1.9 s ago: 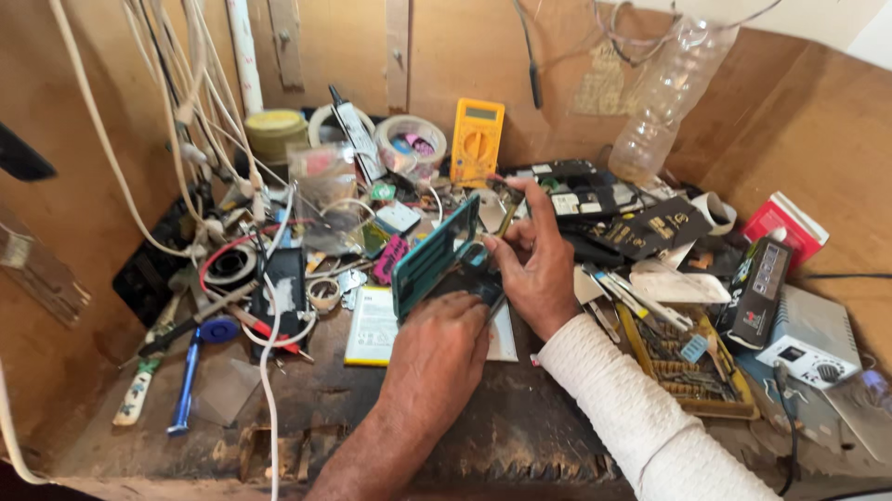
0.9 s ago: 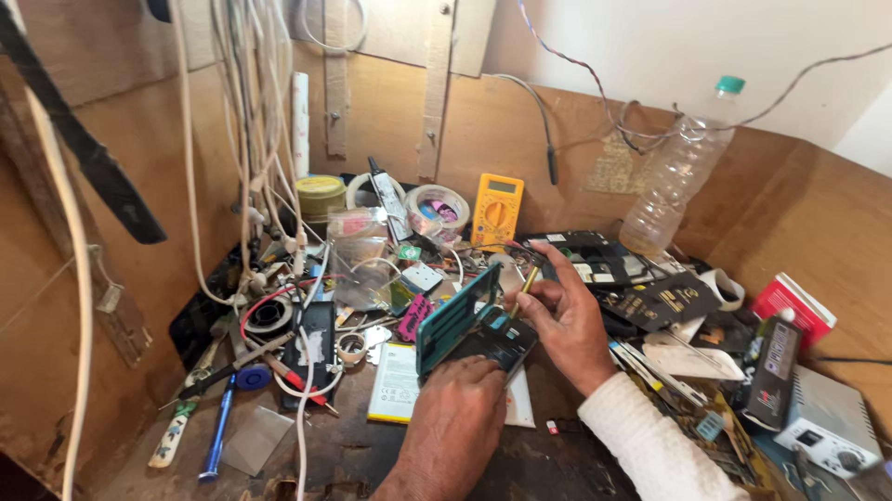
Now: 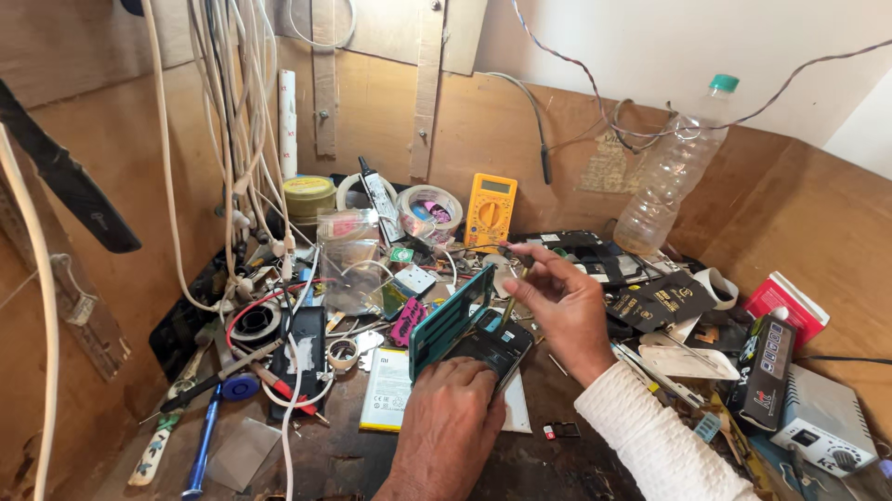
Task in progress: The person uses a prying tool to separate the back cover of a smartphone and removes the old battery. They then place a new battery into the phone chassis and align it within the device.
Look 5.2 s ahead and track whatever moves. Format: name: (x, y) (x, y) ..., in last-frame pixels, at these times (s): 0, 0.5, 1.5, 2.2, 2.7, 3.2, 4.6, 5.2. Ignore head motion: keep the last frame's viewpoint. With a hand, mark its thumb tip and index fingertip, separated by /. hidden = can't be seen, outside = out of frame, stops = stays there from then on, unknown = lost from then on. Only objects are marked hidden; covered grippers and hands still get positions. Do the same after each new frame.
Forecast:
yellow precision screwdriver: (520, 288) (515, 295) (522, 285) (555, 297) (552, 302) (546, 303) stops
left hand: (497, 401)/(491, 388) (497, 402)/(489, 388) (496, 391)/(488, 357) stops
right hand: (508, 285)/(514, 247) (519, 286)/(521, 243) (510, 297)/(524, 245) (544, 310)/(564, 259) (542, 314)/(565, 264) (541, 313)/(559, 259) (519, 326)/(550, 266) (523, 333)/(550, 270)

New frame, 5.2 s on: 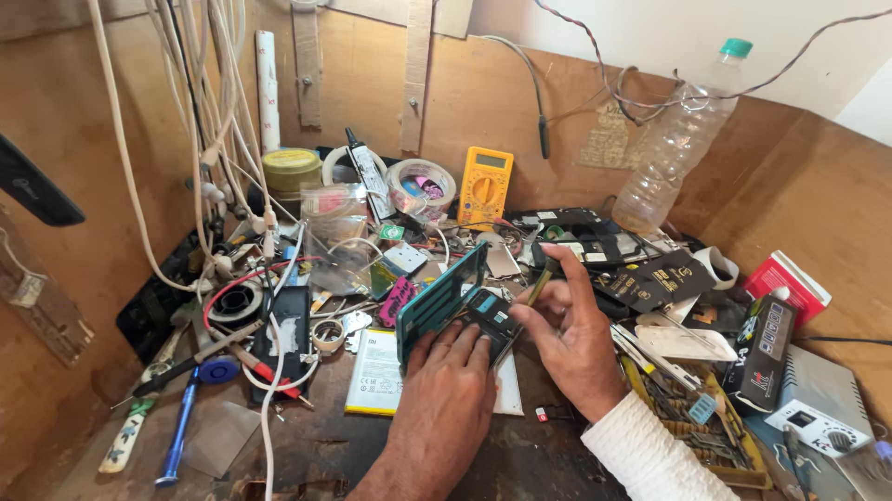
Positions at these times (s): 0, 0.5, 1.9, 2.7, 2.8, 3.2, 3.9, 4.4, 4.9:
yellow precision screwdriver: (538, 288) (541, 285) (542, 284) (544, 283) (544, 283) (572, 279) (558, 278) (552, 276) (549, 278)
right hand: (517, 314)/(546, 249) (526, 281)/(541, 241) (542, 281)/(551, 235) (528, 300)/(553, 239) (532, 301)/(555, 236) (562, 290)/(594, 235) (545, 291)/(574, 237) (530, 293)/(562, 236) (521, 304)/(560, 240)

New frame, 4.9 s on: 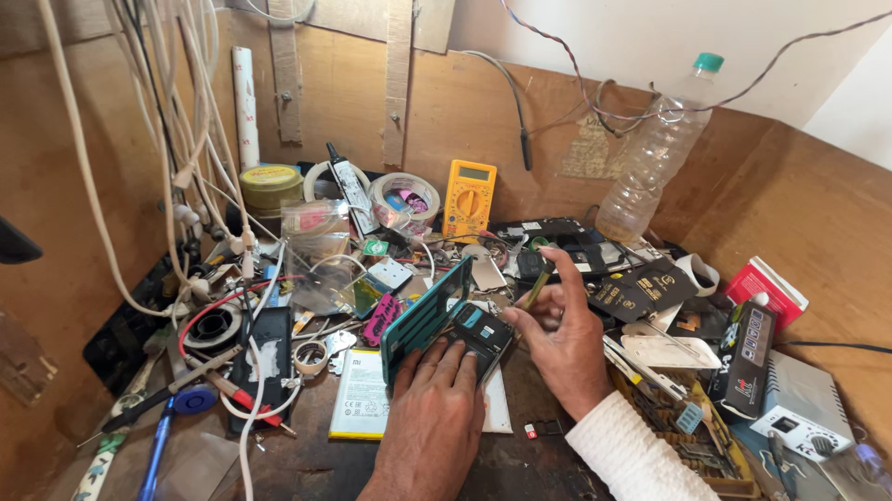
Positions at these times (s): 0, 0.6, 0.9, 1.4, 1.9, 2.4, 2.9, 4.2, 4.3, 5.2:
yellow precision screwdriver: (535, 289) (544, 288) (545, 290) (539, 286) (537, 296) (539, 294) (536, 295) (519, 279) (518, 279) (509, 284)
right hand: (508, 316)/(545, 251) (522, 312)/(552, 250) (527, 306)/(555, 248) (533, 292)/(550, 244) (531, 284)/(546, 251) (542, 290)/(552, 244) (530, 280)/(543, 246) (505, 290)/(533, 240) (504, 290)/(530, 240) (491, 303)/(518, 244)

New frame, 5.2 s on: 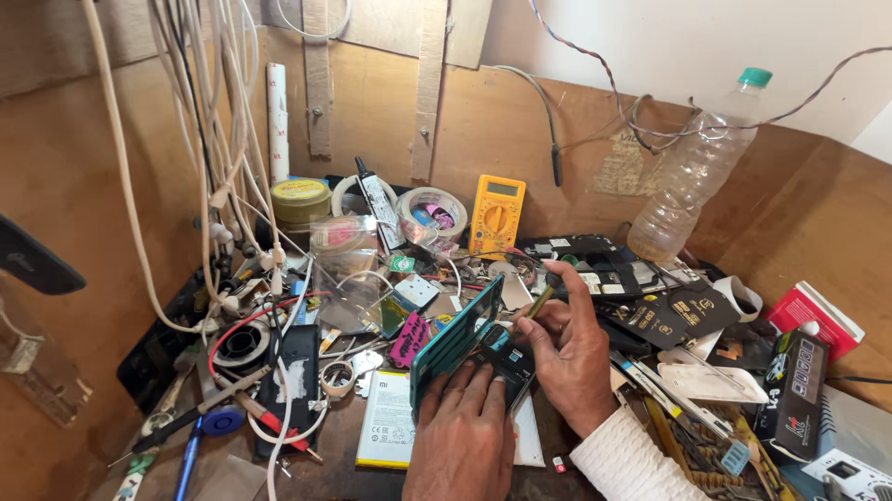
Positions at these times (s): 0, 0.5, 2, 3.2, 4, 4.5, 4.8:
yellow precision screwdriver: (538, 303) (539, 299) (534, 295) (518, 293) (513, 294) stops
right hand: (519, 322)/(548, 263) (526, 307)/(547, 256) (535, 295)/(542, 249) (507, 308)/(532, 252) (495, 307)/(520, 252) (494, 315)/(516, 256) (494, 314)/(517, 256)

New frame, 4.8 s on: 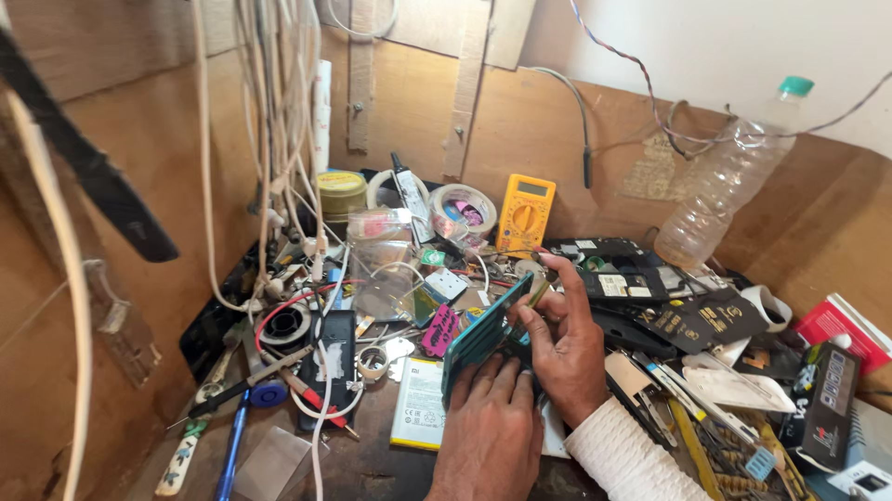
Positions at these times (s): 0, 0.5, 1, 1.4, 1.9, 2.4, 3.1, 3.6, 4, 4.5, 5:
yellow precision screwdriver: (537, 295) (536, 297) (531, 288) (527, 290) (528, 277) (531, 287) (532, 294) (532, 294) (570, 286) (558, 285) (552, 284)
right hand: (519, 311)/(546, 255) (513, 313)/(543, 258) (537, 294)/(550, 249) (528, 279)/(542, 236) (518, 286)/(537, 240) (522, 278)/(539, 241) (526, 285)/(540, 247) (532, 291)/(545, 241) (560, 295)/(596, 239) (548, 294)/(578, 246) (532, 289)/(565, 244)

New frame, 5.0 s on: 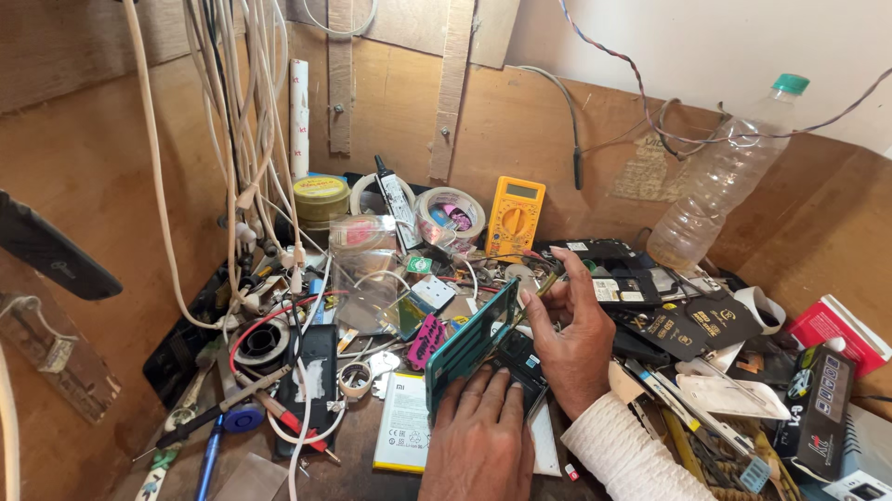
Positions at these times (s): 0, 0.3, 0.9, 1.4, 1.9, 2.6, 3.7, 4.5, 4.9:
yellow precision screwdriver: (542, 289) (540, 291) (542, 290) (539, 289) (545, 290) (537, 291) (541, 289) (532, 290) (582, 286)
right hand: (523, 295)/(555, 249) (520, 303)/(550, 252) (532, 290)/(557, 242) (536, 290)/(557, 245) (535, 281)/(556, 244) (540, 290)/(557, 240) (532, 292)/(562, 241) (516, 301)/(543, 252) (570, 287)/(607, 239)

